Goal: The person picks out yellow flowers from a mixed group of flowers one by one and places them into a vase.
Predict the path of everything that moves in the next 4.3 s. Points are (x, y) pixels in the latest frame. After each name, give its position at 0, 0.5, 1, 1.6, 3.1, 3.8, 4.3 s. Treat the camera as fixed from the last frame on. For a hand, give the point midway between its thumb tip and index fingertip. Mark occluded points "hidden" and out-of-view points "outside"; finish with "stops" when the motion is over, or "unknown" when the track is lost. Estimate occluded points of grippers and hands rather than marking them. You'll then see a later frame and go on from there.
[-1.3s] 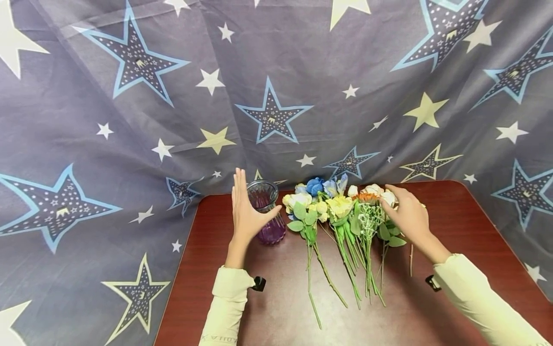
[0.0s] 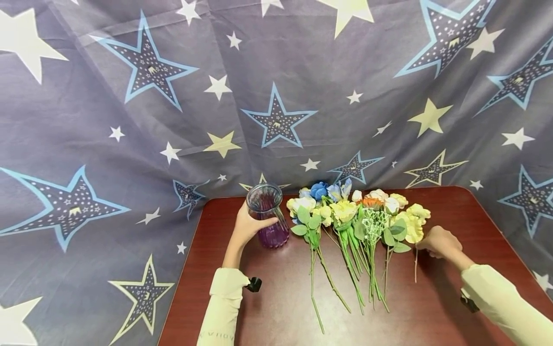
yellow flower stem with two small blooms: (416, 214) (416, 214) (416, 215) (415, 214) (414, 194) (408, 196) (399, 193)
right hand: (412, 248) (411, 252) (408, 251) (409, 247) (409, 226) (408, 223) (402, 221)

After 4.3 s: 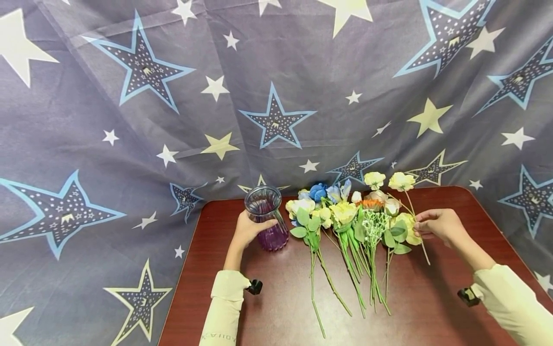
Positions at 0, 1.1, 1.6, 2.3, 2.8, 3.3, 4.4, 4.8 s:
yellow flower stem with two small blooms: (399, 194) (368, 156) (360, 144) (338, 125) (327, 115) (306, 116) (286, 131) (275, 140)
right hand: (403, 223) (369, 191) (359, 181) (337, 166) (322, 157) (304, 158) (282, 172) (276, 177)

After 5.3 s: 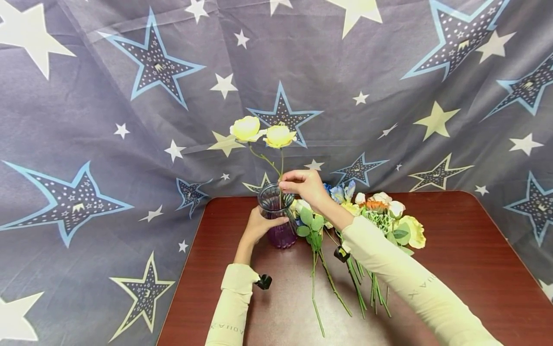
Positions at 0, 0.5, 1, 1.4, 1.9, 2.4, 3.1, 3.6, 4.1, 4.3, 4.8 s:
yellow flower stem with two small blooms: (269, 150) (257, 162) (253, 165) (241, 173) (238, 174) (232, 181) (241, 182) (268, 184) (267, 183) (268, 184) (272, 186)
right hand: (273, 183) (269, 190) (268, 193) (265, 198) (264, 202) (264, 205) (263, 204) (264, 203) (263, 202) (265, 201) (273, 195)

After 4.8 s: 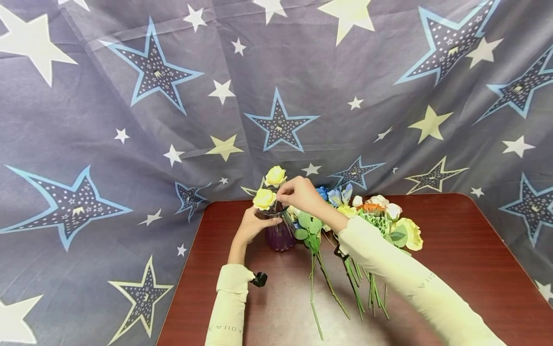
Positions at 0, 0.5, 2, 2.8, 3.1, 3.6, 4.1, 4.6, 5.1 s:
right hand: (271, 198) (303, 181) (389, 216) (399, 255) (397, 257) (386, 264) (380, 261) (382, 261) (392, 257)

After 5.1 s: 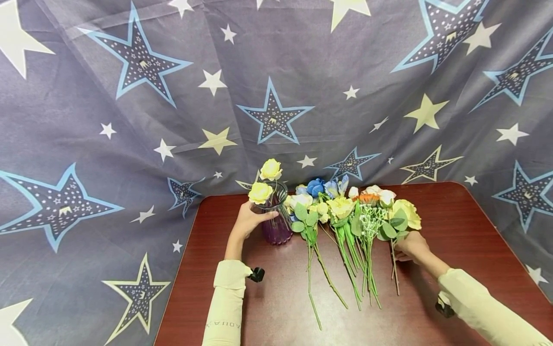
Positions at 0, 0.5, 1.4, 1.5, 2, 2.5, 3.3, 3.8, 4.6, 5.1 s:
large ruffled yellow flower: (404, 220) (403, 212) (401, 202) (400, 200) (389, 196) (380, 195) (375, 193) (379, 175) (376, 145) (374, 138)
right hand: (388, 247) (387, 243) (388, 231) (387, 230) (385, 227) (384, 222) (382, 220) (382, 203) (377, 177) (373, 170)

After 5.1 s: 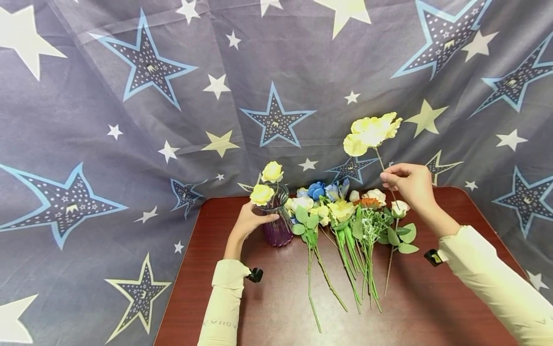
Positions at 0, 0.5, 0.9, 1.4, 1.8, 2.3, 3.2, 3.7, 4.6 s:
large ruffled yellow flower: (374, 141) (369, 123) (350, 113) (337, 104) (340, 100) (340, 99) (331, 106) (316, 117) (299, 132)
left hand: (268, 206) (264, 212) (264, 215) stops
right hand: (373, 174) (361, 156) (342, 148) (330, 142) (326, 141) (325, 138) (308, 144) (296, 151) (283, 161)

